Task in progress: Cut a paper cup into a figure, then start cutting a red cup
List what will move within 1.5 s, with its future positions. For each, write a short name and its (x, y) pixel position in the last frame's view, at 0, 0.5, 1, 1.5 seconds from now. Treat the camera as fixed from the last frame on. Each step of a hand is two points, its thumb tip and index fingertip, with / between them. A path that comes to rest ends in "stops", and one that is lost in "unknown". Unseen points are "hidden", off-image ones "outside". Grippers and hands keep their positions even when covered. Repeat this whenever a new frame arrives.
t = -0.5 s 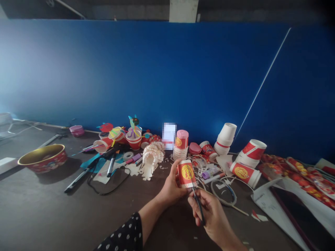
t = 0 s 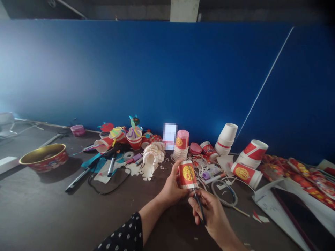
left hand: (194, 194)/(183, 161) (194, 195)/(183, 161) (196, 194)/(184, 160) (184, 174)/(185, 162)

